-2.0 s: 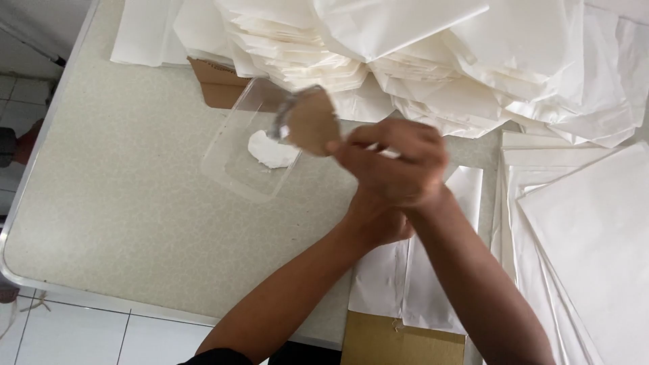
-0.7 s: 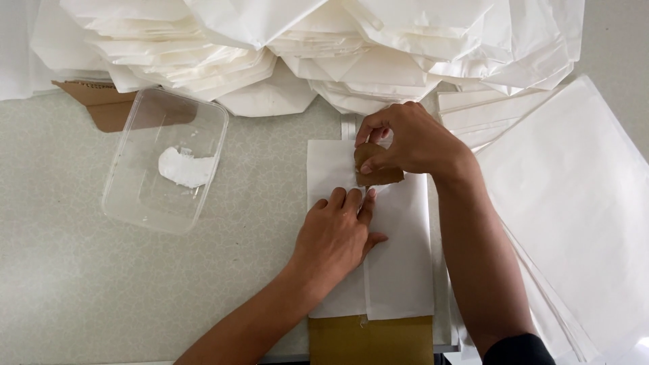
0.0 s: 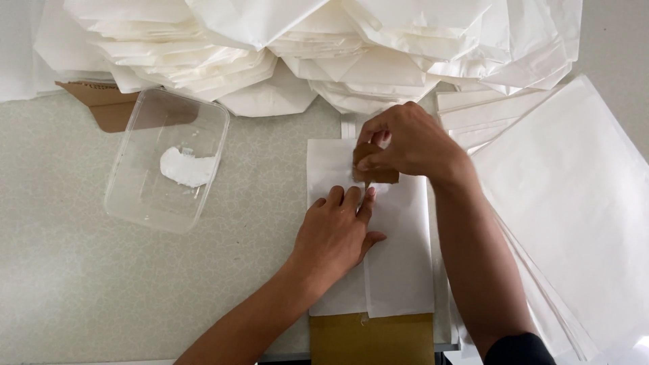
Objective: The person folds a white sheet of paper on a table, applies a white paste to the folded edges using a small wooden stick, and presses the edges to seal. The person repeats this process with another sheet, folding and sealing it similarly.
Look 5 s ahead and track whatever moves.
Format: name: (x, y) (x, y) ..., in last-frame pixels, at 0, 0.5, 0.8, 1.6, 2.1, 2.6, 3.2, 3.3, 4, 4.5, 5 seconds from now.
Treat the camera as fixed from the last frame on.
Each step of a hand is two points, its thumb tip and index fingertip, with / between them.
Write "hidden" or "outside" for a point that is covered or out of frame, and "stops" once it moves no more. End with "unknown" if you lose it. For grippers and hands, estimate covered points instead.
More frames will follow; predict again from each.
brown cardboard glue spreader: (374, 165) (395, 123) (397, 143) (375, 124) (369, 148) (296, 167) (167, 199) stops
left hand: (379, 232)/(371, 196) (383, 235)/(372, 191) (384, 233)/(372, 189) (378, 234)/(369, 196) (376, 236)/(370, 198) (367, 219)/(377, 178) (367, 219)/(360, 217) (375, 232)/(362, 215) (379, 227)/(370, 165) (382, 221)/(375, 183) (379, 226)/(372, 184)
right hand: (361, 166)/(362, 149) (398, 151)/(413, 142) (375, 153)/(385, 137) (367, 134)/(367, 123) (364, 161)/(366, 140) (190, 174)/(162, 174) (388, 86)/(292, 55) (443, 82)/(338, 43) (438, 168)/(430, 83) (387, 245)/(384, 168) (393, 225)/(384, 170)

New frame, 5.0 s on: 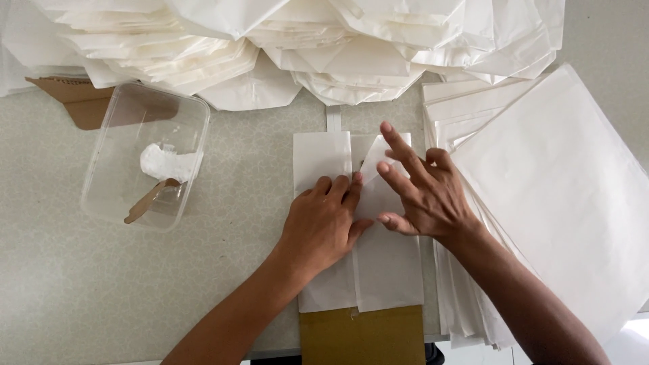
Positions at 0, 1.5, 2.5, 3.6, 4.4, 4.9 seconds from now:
left hand: (367, 220)/(359, 178) (331, 189)/(337, 166) (345, 195)/(349, 169) (348, 195)/(338, 159) (354, 196)/(341, 143) (353, 199)/(341, 147)
right hand: (380, 219)/(368, 163) (391, 158)/(385, 133) (352, 142)/(358, 136) (351, 179)/(348, 167) (345, 175)/(344, 129) (357, 166)/(347, 130)

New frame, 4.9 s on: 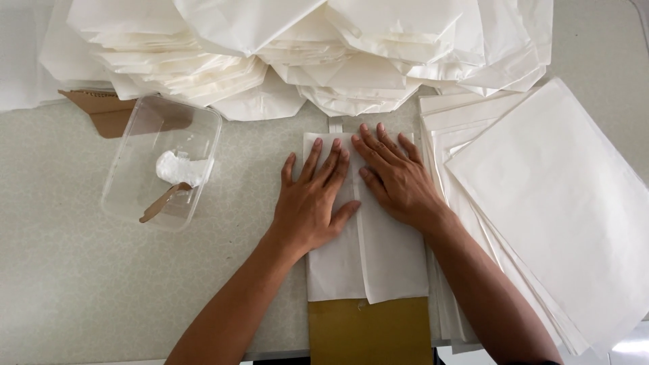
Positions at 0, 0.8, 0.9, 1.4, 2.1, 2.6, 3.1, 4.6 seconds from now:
folded white paper sheet: (365, 217) (364, 215) (365, 216) (365, 214) (362, 216) (361, 204) (358, 181) (359, 183)
gold cardboard template board: (369, 333) (369, 333) (369, 333) (369, 333) (369, 333) (360, 317) (359, 310) (356, 322)
left hand: (359, 204)/(347, 155) (337, 176)/(340, 176) (338, 180)/(335, 181) (328, 176)/(322, 165) (335, 183)/(335, 174) (327, 176)/(320, 155) (325, 175)/(299, 134) (381, 347)/(402, 297)
right hand: (362, 173)/(353, 140) (361, 171)/(353, 142) (362, 171)/(354, 143) (359, 172)/(353, 145) (371, 148)/(368, 128) (365, 138)/(366, 134) (359, 114)/(370, 116) (347, 136)/(359, 118)

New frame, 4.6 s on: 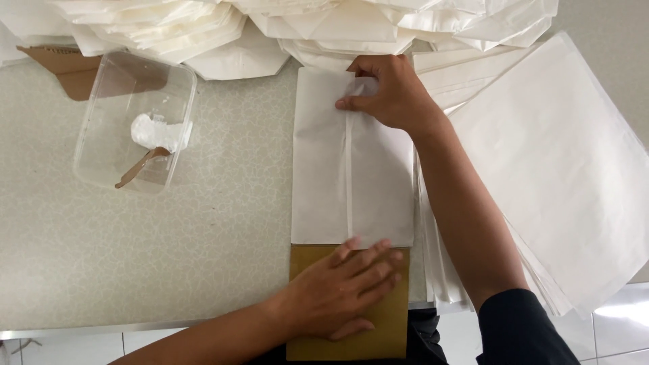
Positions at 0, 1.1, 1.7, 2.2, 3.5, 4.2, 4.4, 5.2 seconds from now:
folded white paper sheet: (353, 159) (356, 174) (354, 171) (352, 182) (347, 181) (350, 180) (349, 181) (353, 172)
left hand: (373, 327)/(395, 278) (372, 243)/(368, 220) (335, 178)/(321, 142) (365, 181)/(373, 157) (316, 172)/(302, 144) (330, 162)/(321, 156) (345, 190)/(346, 175) (348, 180)/(324, 170)
right hand: (339, 107)/(353, 86) (346, 130)/(346, 95) (348, 120)/(346, 93) (345, 86)/(348, 110) (343, 134)/(341, 98) (349, 134)/(345, 107) (353, 134)/(346, 111) (359, 159)/(354, 129)

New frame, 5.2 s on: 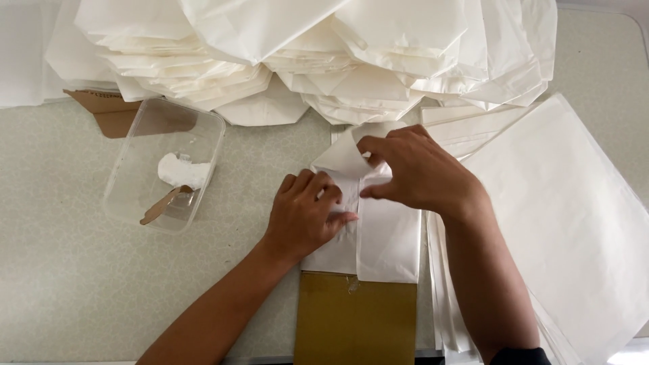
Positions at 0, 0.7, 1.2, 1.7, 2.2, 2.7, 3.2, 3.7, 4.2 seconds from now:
left hand: (356, 212)/(334, 201) (356, 211)/(340, 180) (360, 210)/(338, 178) (358, 210)/(339, 167) (354, 215)/(341, 179) (351, 209)/(349, 193) (357, 202)/(356, 189) (358, 198)/(362, 195) (338, 191)/(345, 194)
right hand: (368, 193)/(364, 165) (400, 161)/(402, 150) (414, 179)/(422, 138) (418, 177)/(431, 144) (382, 185)/(382, 172) (365, 226)/(374, 185) (375, 193)/(373, 186) (374, 192)/(371, 192) (365, 211)/(367, 215)

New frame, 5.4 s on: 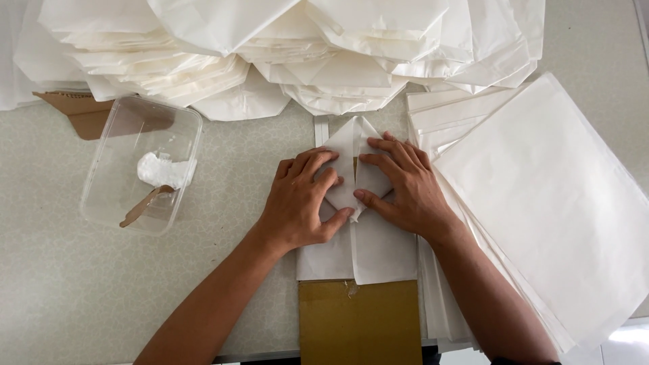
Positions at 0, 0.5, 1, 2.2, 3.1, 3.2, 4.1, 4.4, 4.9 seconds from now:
brown cardboard glue spreader: (144, 206) (144, 206) (144, 206) (144, 206) (118, 156) (119, 141) (381, 164) (386, 179) (380, 187)
left hand: (347, 211)/(338, 186) (351, 222)/(338, 185) (353, 203)/(352, 159) (350, 206)/(356, 169) (363, 207)/(360, 165) (357, 219)/(359, 168) (354, 205)/(359, 167) (342, 192)/(360, 170) (337, 197)/(352, 163)
right hand: (354, 193)/(360, 159) (349, 209)/(358, 158) (347, 218)/(356, 158) (187, 202)/(172, 187) (125, 154)/(119, 145) (129, 141)/(134, 131) (379, 182)/(386, 153) (369, 199)/(382, 175) (364, 197)/(376, 193)

